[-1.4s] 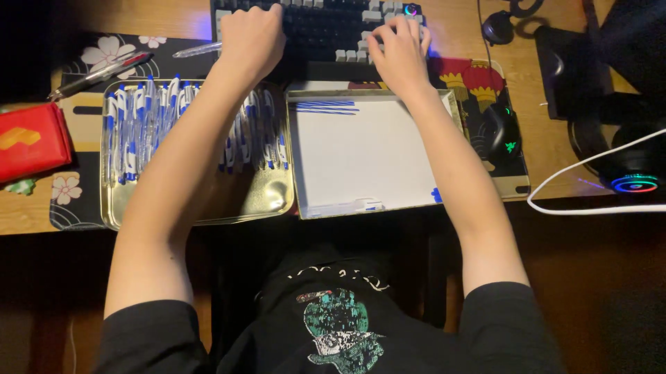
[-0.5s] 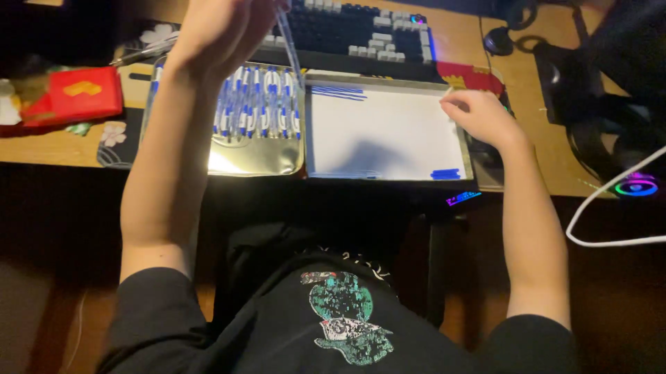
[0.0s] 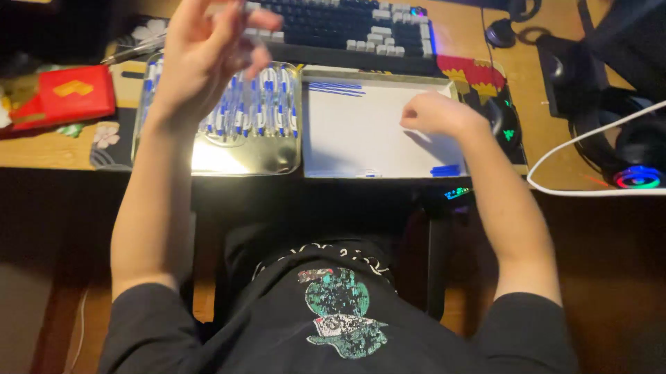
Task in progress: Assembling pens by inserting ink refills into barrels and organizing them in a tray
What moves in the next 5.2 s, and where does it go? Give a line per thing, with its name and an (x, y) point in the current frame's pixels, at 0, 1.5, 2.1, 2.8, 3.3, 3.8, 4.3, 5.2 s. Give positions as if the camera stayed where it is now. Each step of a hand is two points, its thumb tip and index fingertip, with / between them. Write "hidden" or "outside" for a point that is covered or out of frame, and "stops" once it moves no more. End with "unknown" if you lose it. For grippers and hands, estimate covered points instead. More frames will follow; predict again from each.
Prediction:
clear pen with white clip: (237, 31) (351, 197) (354, 202) (314, 206) (323, 199) (335, 210) (336, 205) (180, 122)
black computer mouse: (503, 123) (503, 123) (503, 123) (486, 114) (473, 108) (476, 103) (473, 102) (488, 112)
blue pen plunger: hidden (366, 190) hidden hidden (306, 166) hidden hidden hidden
left hand: (233, 13)/(241, 4) (355, 194)/(363, 186) (354, 198)/(363, 195) (318, 168)/(327, 184) (326, 175)/(320, 183) (323, 174)/(332, 187) (322, 174)/(339, 178) (124, 89)/(138, 87)
right hand: (406, 120)/(407, 127) (369, 189)/(373, 176) (362, 201)/(358, 195) (493, 109)/(487, 99) (464, 114)/(476, 91) (467, 109)/(479, 88) (466, 108)/(478, 85) (480, 118)/(492, 98)

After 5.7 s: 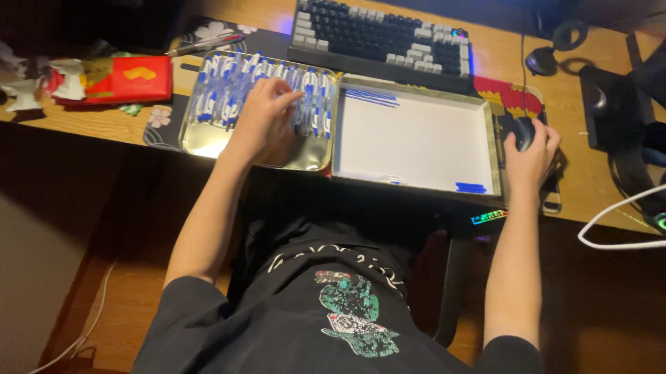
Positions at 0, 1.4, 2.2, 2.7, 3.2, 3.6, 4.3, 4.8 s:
clear pen barrel with white clip: hidden (389, 171) (395, 141) (377, 169) stops
blue ink refill: hidden hidden (377, 104) (387, 106) (373, 92) (410, 86) (435, 153) (560, 138)
clear pen with white clip: hidden hidden hidden hidden hidden hidden (373, 131) (337, 176)
left hand: (291, 106)/(304, 95) (381, 175)/(384, 173) (378, 154)/(388, 146) (371, 169)/(369, 166) (366, 170)/(365, 164) (303, 109)/(290, 102) (359, 144)/(370, 135) (337, 161)/(352, 164)
right hand: (513, 137)/(532, 121) (447, 190)/(448, 183) (410, 109)/(406, 117) (417, 115)/(417, 119) (376, 116)/(381, 109) (406, 106)/(404, 106) (411, 152)/(413, 146) (547, 141)/(541, 146)

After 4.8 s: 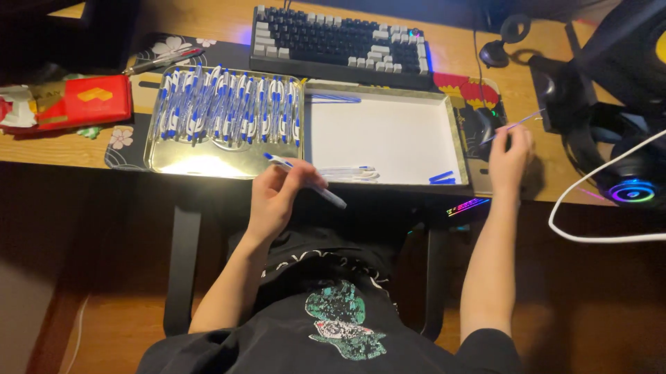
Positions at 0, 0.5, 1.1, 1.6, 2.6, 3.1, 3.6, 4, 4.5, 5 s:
black computer mouse: (490, 127) (490, 130) (495, 138) (498, 144) stops
blue ink refill: (515, 125) (486, 118) (502, 125) (517, 130) (374, 199) (383, 196) (388, 206) (417, 181) (444, 157) (390, 200)
clear pen with white clip: (306, 181) (315, 166) (317, 164) (327, 179) (341, 177) (352, 196) (354, 201) (375, 212) (373, 208) (364, 204)
blue pen plunger: (268, 157) (318, 150) (321, 151) (328, 152) (324, 164) (336, 176) (364, 198) (455, 155) (439, 176) hidden
left hand: (305, 166)/(320, 168) (323, 171)/(334, 166) (321, 168)/(324, 163) (323, 167)/(333, 163) (337, 178)/(334, 168) (353, 193)/(352, 186) (360, 206)/(357, 197) (370, 219)/(379, 211) (368, 218)/(376, 209) (354, 196)/(354, 171)
right hand: (505, 129)/(500, 134) (480, 123)/(477, 124) (494, 131)/(491, 125) (505, 130)/(500, 133) (353, 183)/(348, 183) (363, 192)/(358, 188) (363, 199)/(361, 193) (452, 150)/(454, 162) (435, 164)/(442, 176) (371, 208)/(365, 196)

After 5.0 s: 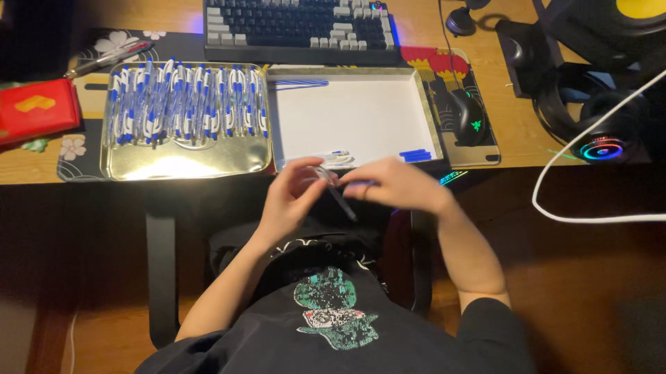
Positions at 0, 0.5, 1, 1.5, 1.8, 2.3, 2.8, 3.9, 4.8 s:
blue ink refill: (364, 184) (379, 153) (506, 69) (352, 109) (327, 120) (351, 103) (390, 72) (412, 49) (298, 110)
clear pen with white clip: (335, 192) (350, 163) (466, 61) (328, 118) (311, 135) (311, 148) stops
blue ink refill: hidden (340, 180) (340, 161) (245, 120) (246, 123) (306, 128) (398, 78) hidden (319, 105)
left hand: (327, 185)/(324, 158) (338, 186)/(343, 176) (327, 186)/(333, 183) (253, 150)/(260, 144) (253, 150)/(260, 145) (285, 156)/(287, 149) (303, 198)/(305, 205) (317, 311)/(328, 306) (301, 167)/(309, 155)
right hand: (346, 194)/(339, 183) (347, 170)/(350, 161) (447, 78)/(446, 59) (341, 129)/(338, 119) (324, 138)/(320, 130) (324, 116)/(313, 106) (387, 85)/(392, 93) (401, 66)/(418, 45) (302, 117)/(300, 110)

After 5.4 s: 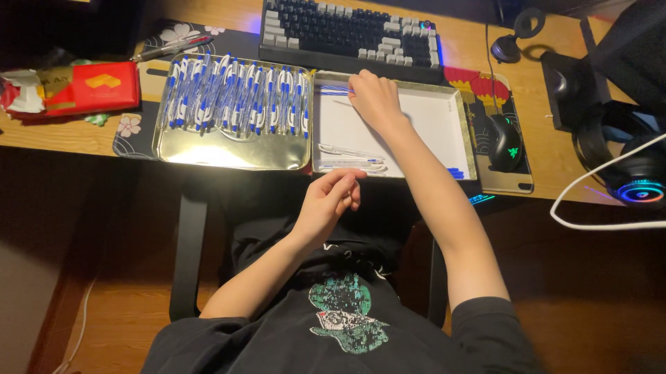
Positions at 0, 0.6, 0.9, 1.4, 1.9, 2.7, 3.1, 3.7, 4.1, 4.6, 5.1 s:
blue ink refill: (349, 105) (387, 102) (464, 112) (480, 130) (455, 156) (399, 179) (420, 198) (384, 208) (402, 194) (402, 211) (460, 160)
clear pen with white clip: hidden hidden hidden hidden (264, 119) (343, 168) (357, 177) (349, 169) (358, 187) (361, 192) (378, 196)
blue pen plunger: hidden hidden hidden hidden hidden (310, 151) (321, 157) (322, 158) (341, 165) (369, 190) (439, 168)
left hand: (351, 176)/(364, 172) (318, 150)/(326, 141) (276, 125)/(272, 118) (265, 119)/(268, 120) (250, 129)/(243, 112) (334, 159)/(335, 149) (345, 167)/(343, 161) (345, 167)/(343, 161) (360, 185)/(356, 173) (369, 201)/(364, 189) (379, 207)/(384, 198)
right hand: (354, 92)/(353, 91) (379, 104)/(378, 105) (458, 112)/(449, 124) (470, 133)/(454, 148) (447, 156)/(427, 153) (370, 178)/(367, 174) (404, 189)/(380, 178) (362, 189)/(355, 177) (383, 186)/(370, 182) (364, 193)/(367, 184) (435, 158)/(440, 158)

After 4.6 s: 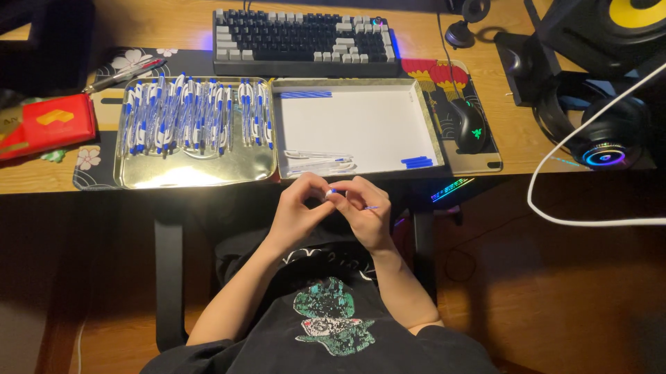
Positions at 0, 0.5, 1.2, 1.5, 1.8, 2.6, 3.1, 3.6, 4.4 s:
blue ink refill: (367, 208) (415, 150) (413, 139) (382, 145) (366, 188) (336, 147) (321, 126) (321, 121) (325, 127)
clear pen with white clip: (327, 194) (344, 196) (338, 189) (338, 198) (329, 177) (352, 82) (309, 128) (317, 143) (310, 129)
blue pen plunger: (334, 191) (396, 160) (412, 161) hidden hidden hidden hidden hidden hidden
left hand: (338, 202)/(331, 191) (347, 207)/(350, 197) (340, 200)/(343, 190) (334, 194)/(333, 170) (305, 170)/(307, 158) (336, 193)/(349, 193) (340, 198)/(351, 197) (339, 198)/(351, 198) (335, 195)/(347, 197)
right hand: (328, 195)/(329, 186) (392, 151)/(396, 151) (405, 160)/(414, 155) (379, 144)/(370, 144) (351, 196)/(338, 178) (352, 81)/(336, 73) (314, 134)/(304, 128) (317, 141)/(320, 136) (331, 129)/(323, 125)

